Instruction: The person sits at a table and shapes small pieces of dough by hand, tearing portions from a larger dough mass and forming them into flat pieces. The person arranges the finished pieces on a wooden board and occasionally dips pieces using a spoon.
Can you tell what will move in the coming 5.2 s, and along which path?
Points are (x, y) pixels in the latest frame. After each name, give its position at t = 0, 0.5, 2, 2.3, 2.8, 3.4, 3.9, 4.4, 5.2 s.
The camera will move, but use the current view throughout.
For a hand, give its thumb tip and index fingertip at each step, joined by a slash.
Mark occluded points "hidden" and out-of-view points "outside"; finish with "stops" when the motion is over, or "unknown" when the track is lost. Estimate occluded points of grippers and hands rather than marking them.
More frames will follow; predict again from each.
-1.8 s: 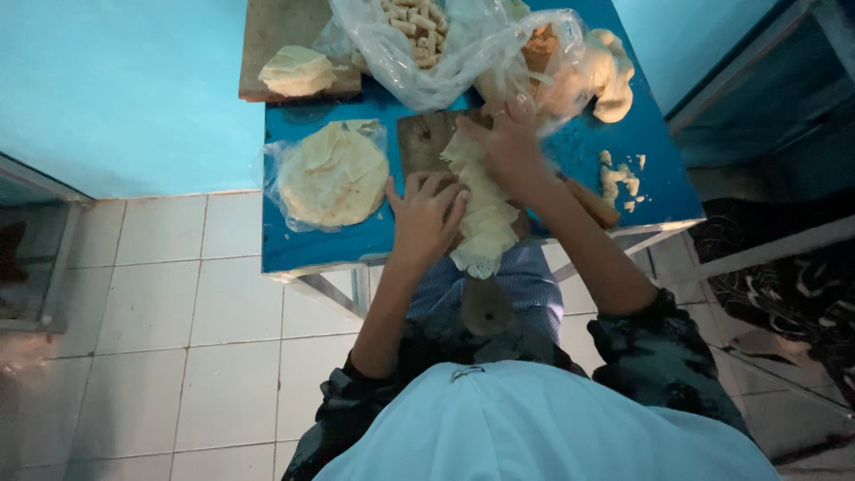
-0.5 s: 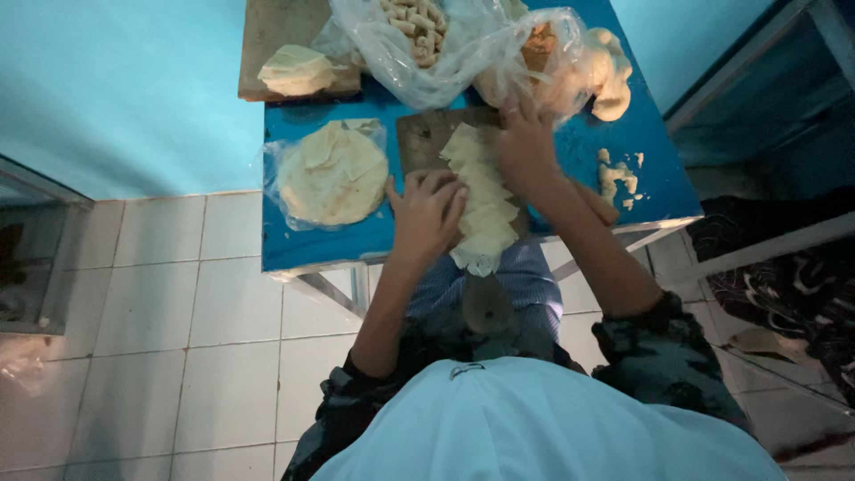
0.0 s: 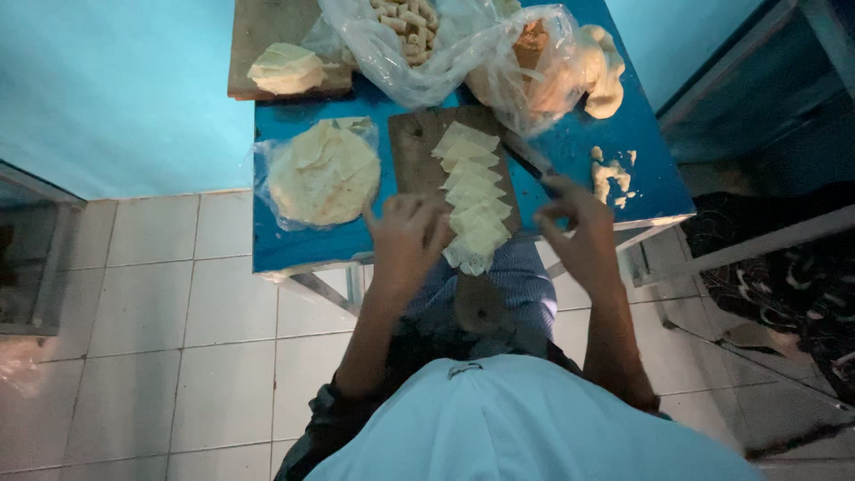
white plastic spoon: hidden hidden hidden (541, 54) (571, 67) (529, 208) (558, 206) (548, 209) (492, 217)
small thin dough wrapper: (472, 254) (476, 257) (477, 255) (476, 256) (473, 256) (480, 251) (484, 240) (471, 231) (454, 236)
left hand: (446, 223)/(439, 213) (457, 259)/(443, 247) (456, 255)/(440, 246) (453, 257)/(435, 265) (456, 260)/(439, 263) (466, 248)/(461, 232) (489, 219)/(486, 202) (459, 206)/(457, 194) (435, 240)/(434, 221)
right hand: (536, 221)/(545, 187) (496, 263)/(524, 225) (530, 42)/(547, 4) (572, 37)/(606, 4) (629, 66)/(667, 48) (586, 201)/(622, 183) (615, 208)/(651, 196) (606, 208)/(635, 196) (550, 212)/(575, 198)

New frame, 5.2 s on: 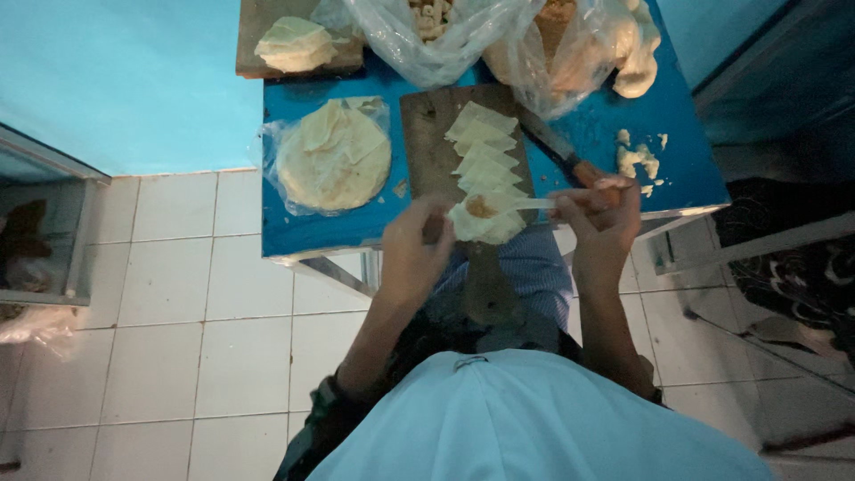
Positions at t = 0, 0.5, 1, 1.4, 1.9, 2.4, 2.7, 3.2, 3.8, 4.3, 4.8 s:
white plastic spoon: (508, 204) (508, 205) (480, 212) (472, 219) (562, 127) (566, 97) stops
left hand: (449, 224)/(448, 205) (426, 228)/(420, 213) (434, 228)/(429, 213) (436, 223)/(430, 214) (444, 232)/(446, 218) (445, 230)/(444, 216) (448, 231)/(447, 219) (452, 233)/(452, 223) (452, 234)/(454, 220) (453, 249)/(452, 228) (450, 228)/(450, 214)
right hand: (570, 197)/(598, 182) (566, 199)/(598, 185) (532, 220)/(566, 211) (526, 232)/(552, 230) (628, 146)/(676, 138) (540, 173)/(572, 135) (482, 229)/(488, 189) (479, 230)/(490, 183) (463, 241)/(464, 196) (464, 235)/(463, 191) (468, 223)/(463, 183)

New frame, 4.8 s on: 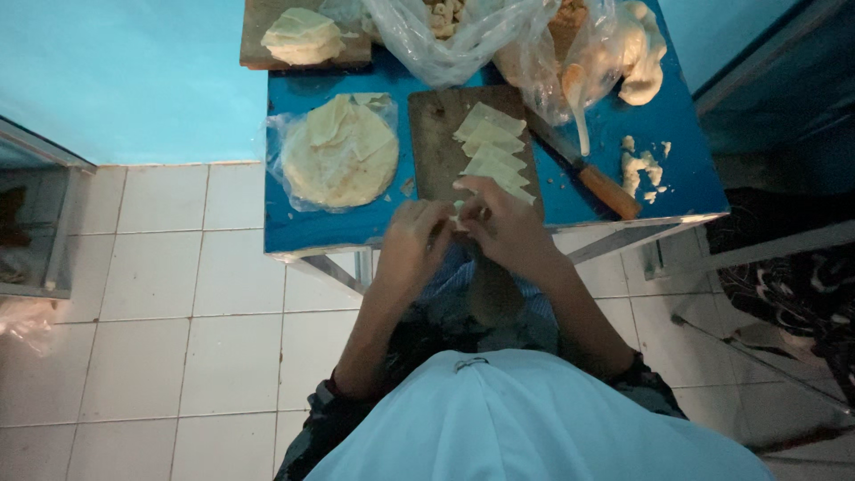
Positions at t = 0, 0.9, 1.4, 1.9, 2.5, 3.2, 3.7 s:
small thin dough wrapper: (458, 214) (454, 212) (455, 205) (456, 207) (453, 209) (456, 193) (461, 206)
left hand: (449, 228)/(449, 215) (451, 226)/(448, 210) (451, 215)/(447, 206) (448, 222)/(445, 214) (448, 222)/(444, 210) (438, 206)/(432, 174) (470, 216)/(452, 171)
right hand: (466, 224)/(463, 184) (469, 219)/(459, 180) (460, 221)/(458, 192) (462, 223)/(461, 191) (462, 219)/(457, 190) (457, 197)/(466, 179) (476, 215)/(472, 171)

